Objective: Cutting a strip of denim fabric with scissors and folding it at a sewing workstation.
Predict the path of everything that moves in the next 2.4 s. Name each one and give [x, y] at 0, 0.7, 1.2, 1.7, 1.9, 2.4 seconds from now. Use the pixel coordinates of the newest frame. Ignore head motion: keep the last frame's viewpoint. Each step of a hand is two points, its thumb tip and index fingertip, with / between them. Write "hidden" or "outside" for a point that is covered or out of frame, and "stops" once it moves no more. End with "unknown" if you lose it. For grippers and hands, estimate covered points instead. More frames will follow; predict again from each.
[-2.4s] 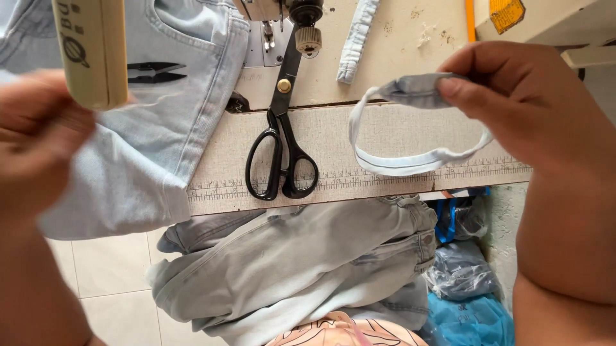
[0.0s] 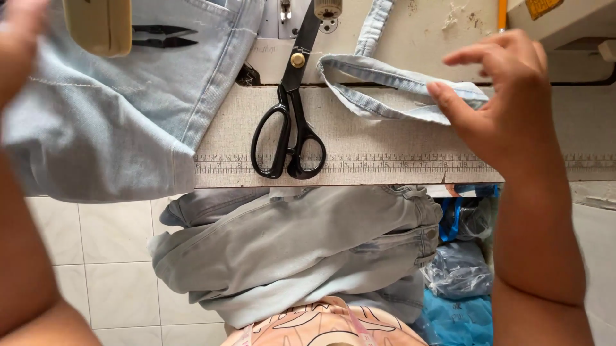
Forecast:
light blue denim hem loop: [399, 82] [390, 105] [390, 95] [372, 109] [350, 120] [385, 118]
right hand: [430, 88]/[444, 63] [384, 71]/[379, 83] [394, 82]/[389, 95] [361, 119]/[358, 124] [390, 122]/[385, 121] [394, 127]/[397, 119]

